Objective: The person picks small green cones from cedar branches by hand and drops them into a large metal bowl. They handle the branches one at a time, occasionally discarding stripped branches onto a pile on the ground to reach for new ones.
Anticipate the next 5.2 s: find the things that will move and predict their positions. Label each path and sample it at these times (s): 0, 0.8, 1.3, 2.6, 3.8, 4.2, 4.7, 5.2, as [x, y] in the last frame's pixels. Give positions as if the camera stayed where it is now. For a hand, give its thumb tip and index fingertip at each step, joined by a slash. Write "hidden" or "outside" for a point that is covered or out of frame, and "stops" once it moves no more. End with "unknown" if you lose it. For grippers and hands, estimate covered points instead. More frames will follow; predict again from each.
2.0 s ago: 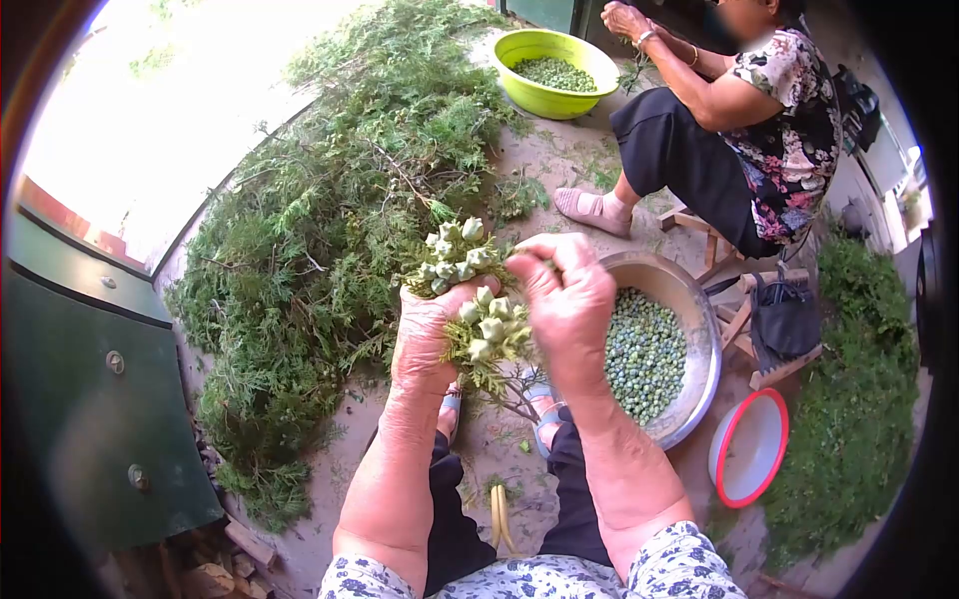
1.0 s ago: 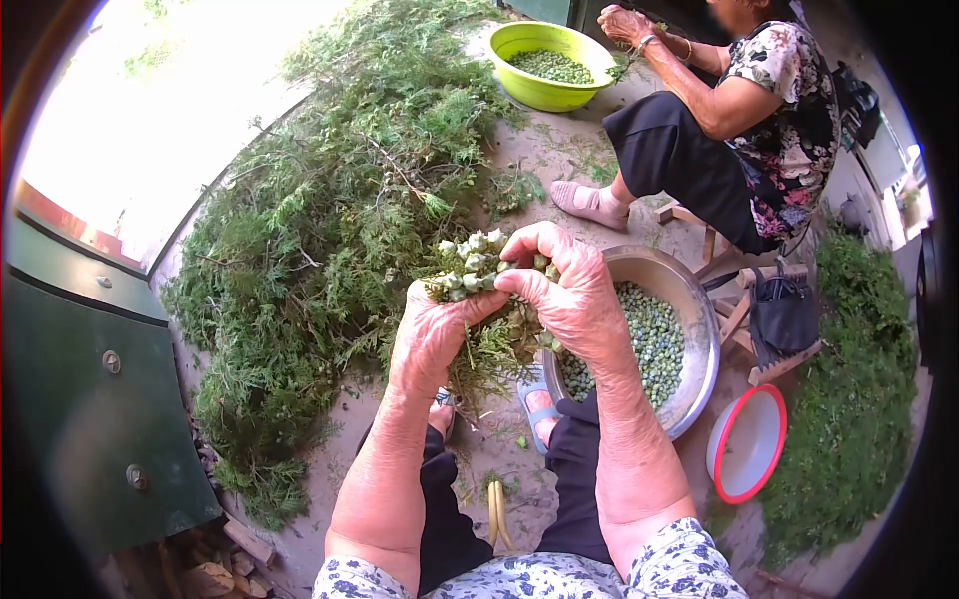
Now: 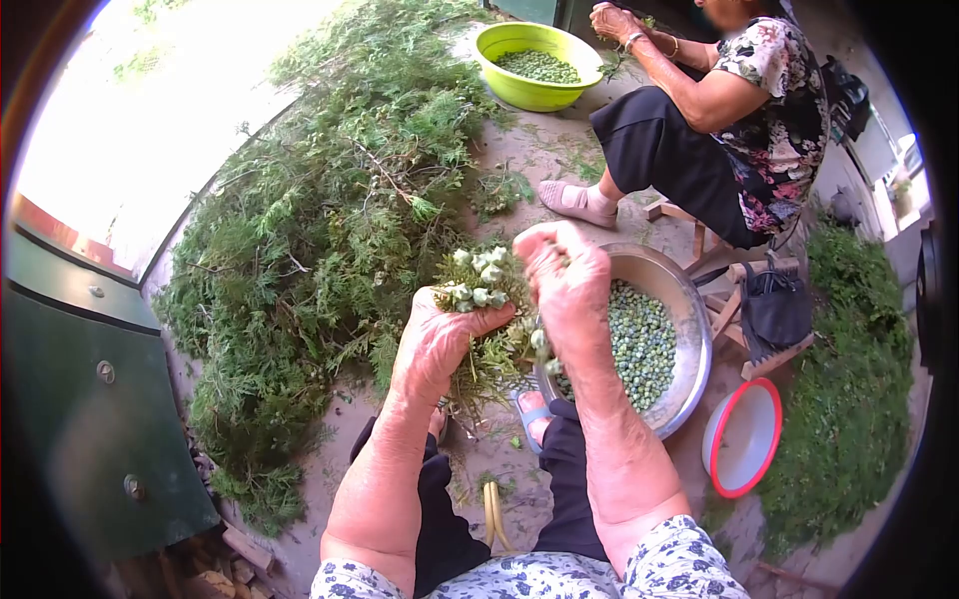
cedar branch with green cones: [487, 317] [484, 318] [489, 323] [489, 336] [482, 340] [475, 328] [468, 325] [464, 328]
left hand: [510, 313]/[501, 291] [503, 300]/[495, 284] [509, 314]/[505, 299] [516, 335]/[507, 321] [509, 329]/[500, 311] [501, 308]/[495, 298] [495, 307]/[491, 294] [494, 307]/[487, 296]
right hand: [518, 238]/[523, 241] [657, 230]/[649, 218] [504, 279]/[498, 254] [504, 287]/[496, 277] [569, 220]/[554, 220] [491, 290]/[482, 275] [546, 225]/[530, 231] [477, 298]/[473, 280]

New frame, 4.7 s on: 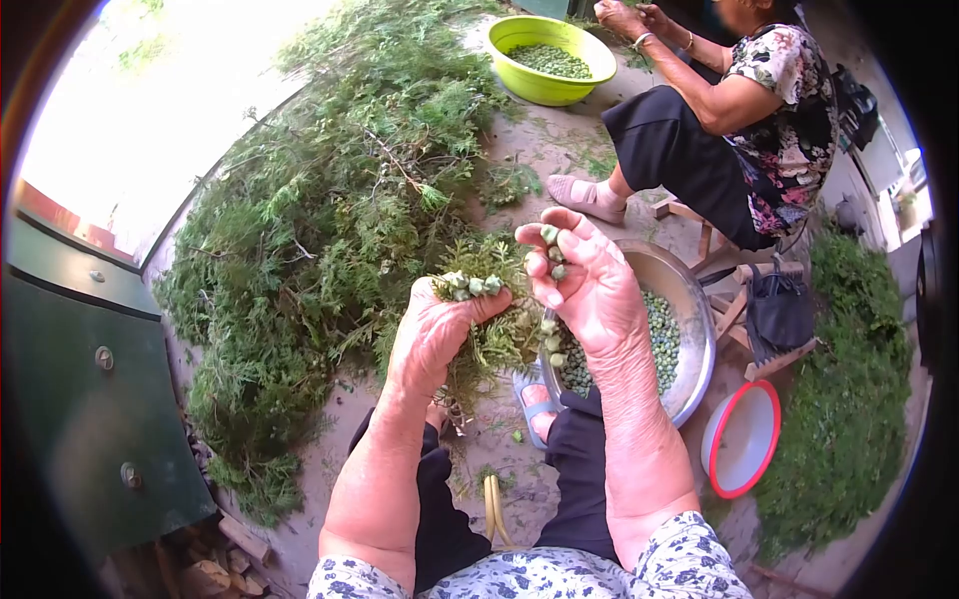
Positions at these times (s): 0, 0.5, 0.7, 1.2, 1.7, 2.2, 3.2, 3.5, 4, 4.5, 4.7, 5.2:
cedar branch with green cones: [485, 314] [482, 317] [482, 317] [482, 322] [482, 318] [491, 317] [480, 314] [489, 306] [494, 308] [488, 302] [490, 302] [482, 293]
left hand: [514, 297]/[509, 283] [513, 297]/[505, 286] [512, 297]/[507, 285] [517, 298]/[513, 289] [510, 290]/[503, 284] [515, 289]/[503, 281] [511, 290]/[509, 280] [513, 300]/[485, 257] [506, 284]/[504, 274] [494, 280]/[495, 268] [498, 286]/[497, 275] [487, 271]/[488, 255]
right hand: [570, 215]/[553, 221] [497, 287]/[493, 269] [518, 268]/[514, 263] [528, 257]/[517, 269] [497, 285]/[496, 255] [590, 229]/[589, 219] [481, 297]/[485, 264] [504, 268]/[504, 257] [530, 249]/[522, 259] [517, 259]/[522, 254] [500, 270]/[513, 261] [522, 270]/[517, 251]

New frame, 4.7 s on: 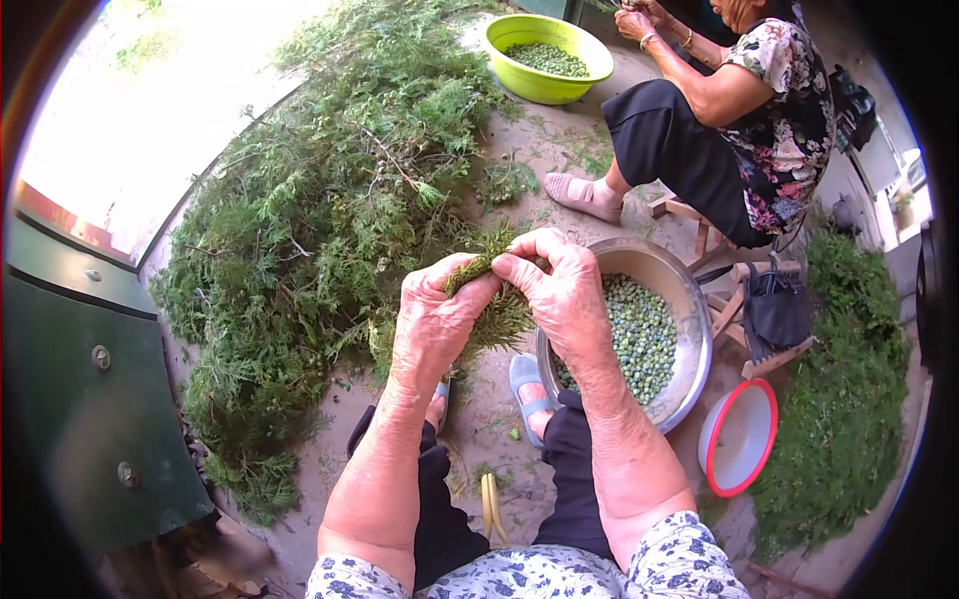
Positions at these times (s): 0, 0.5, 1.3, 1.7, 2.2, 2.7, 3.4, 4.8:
cedar branch with green cones: [485, 297] [477, 287] [484, 277] [447, 262] [443, 264] [446, 275] [446, 263] [460, 278]
left hand: [493, 280]/[492, 269] [482, 265]/[483, 249] [478, 280]/[483, 260] [413, 232]/[410, 239] [428, 246]/[432, 239] [465, 267]/[457, 239] [462, 271]/[459, 244] [472, 267]/[469, 244]
right hand: [495, 263]/[508, 255] [517, 264]/[513, 245] [510, 264]/[510, 252] [691, 253]/[702, 230] [453, 307]/[448, 282] [483, 264]/[484, 245] [476, 264]/[483, 245] [490, 254]/[495, 242]

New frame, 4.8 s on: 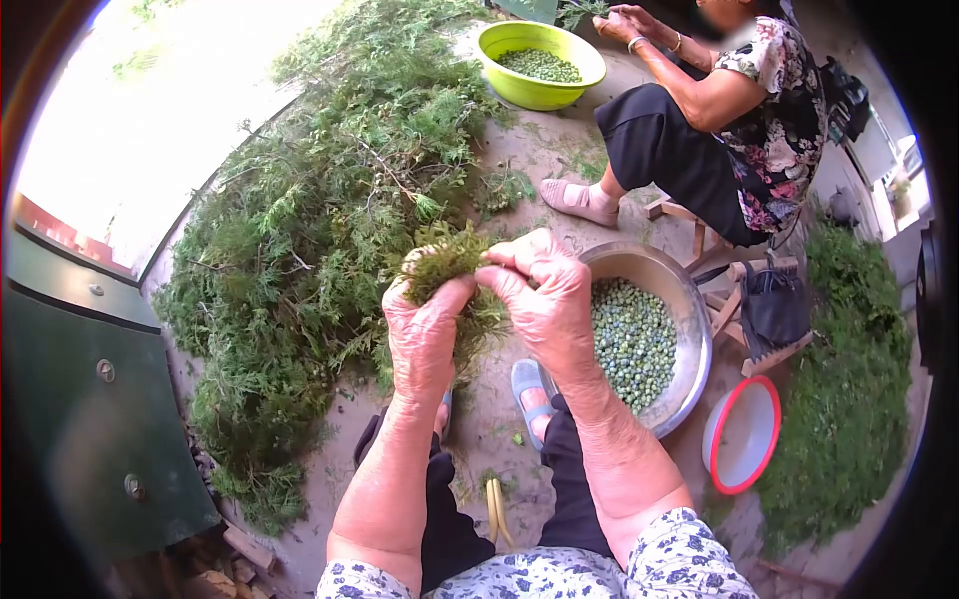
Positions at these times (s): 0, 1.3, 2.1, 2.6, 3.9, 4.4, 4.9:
cedar branch with green cones: [457, 292] [450, 274] [445, 259] [465, 270] [463, 284] [465, 297] [480, 295]
left hand: [469, 281]/[465, 258] [375, 249]/[357, 249] [444, 266]/[438, 249] [479, 278]/[469, 247] [461, 271]/[457, 257] [475, 281]/[479, 271] [479, 276]/[479, 250]
right hand: [486, 268]/[490, 256] [480, 283]/[484, 277] [472, 296]/[460, 266] [497, 277]/[480, 264] [480, 300]/[483, 286] [471, 271]/[483, 268] [528, 234]/[518, 222]

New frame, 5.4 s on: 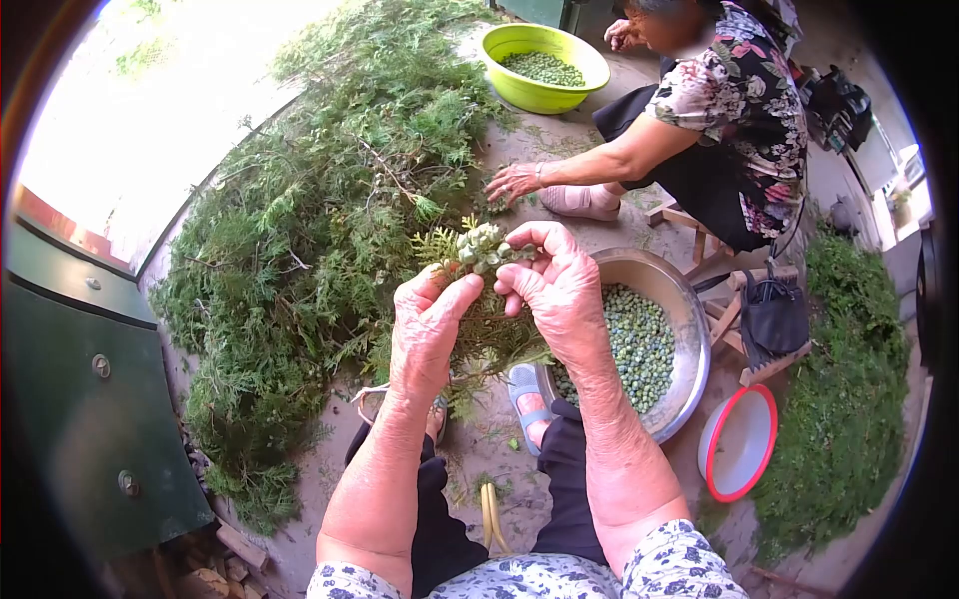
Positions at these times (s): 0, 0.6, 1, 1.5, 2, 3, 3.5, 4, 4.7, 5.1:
cedar branch with green cones: [482, 307] [482, 313] [486, 323] [498, 330] [507, 326] [485, 328] [491, 334] [493, 369] [476, 576] outside
left hand: [475, 281]/[479, 258] [475, 278]/[484, 267] [483, 287]/[496, 280] [494, 285]/[501, 276] [500, 280]/[507, 263] [470, 275]/[477, 257] [489, 287]/[494, 274] [489, 314]/[490, 293] [482, 519]/[504, 519] [512, 572]/[525, 550]
right hand: [506, 270]/[508, 242] [492, 284]/[507, 256] [494, 292]/[498, 263] [514, 267]/[516, 260] [562, 231]/[547, 239] [550, 234]/[534, 238] [502, 276]/[505, 256] [616, 249]/[618, 245] [660, 458]/[663, 435] [555, 566]/[550, 557]

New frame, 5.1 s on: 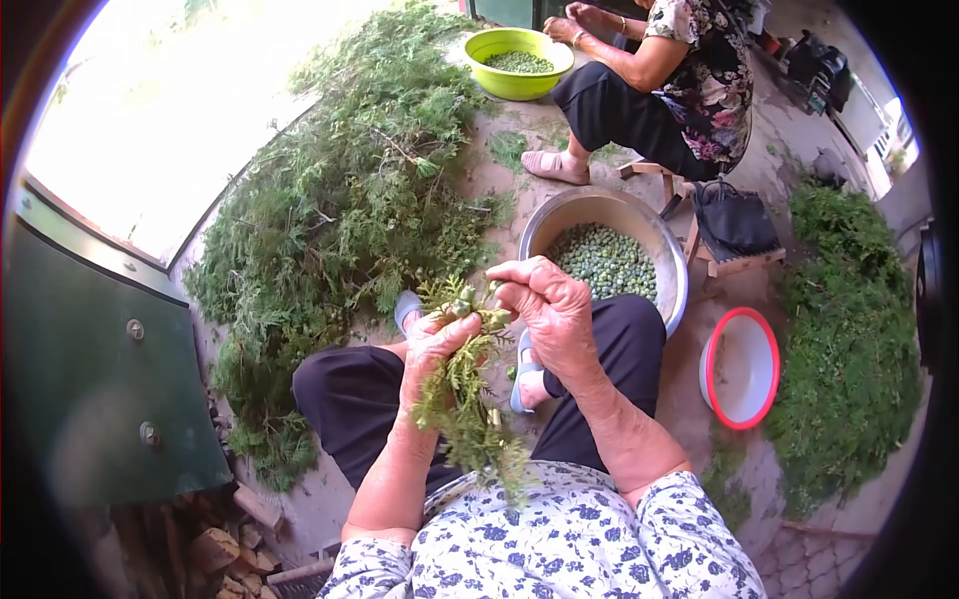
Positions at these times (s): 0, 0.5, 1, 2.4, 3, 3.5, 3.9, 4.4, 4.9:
cedar branch with green cones: [462, 382] [473, 396] [482, 387] [498, 391] [507, 403] [447, 359] [456, 329] [443, 319] [456, 319]
left hand: [472, 315]/[484, 309] [479, 331]/[484, 329] [487, 333]/[493, 326] [493, 352]/[496, 351] [512, 366]/[513, 369] [428, 321]/[433, 311] [401, 306]/[417, 298] [387, 308]/[402, 304] [412, 307]/[415, 309]
right hand: [501, 291]/[494, 279] [647, 256]/[652, 241] [538, 281]/[537, 276] [631, 265]/[629, 249] [507, 365]/[503, 346] [621, 257]/[624, 235] [551, 325]/[546, 300] [510, 365]/[512, 345] [476, 348]/[480, 341]

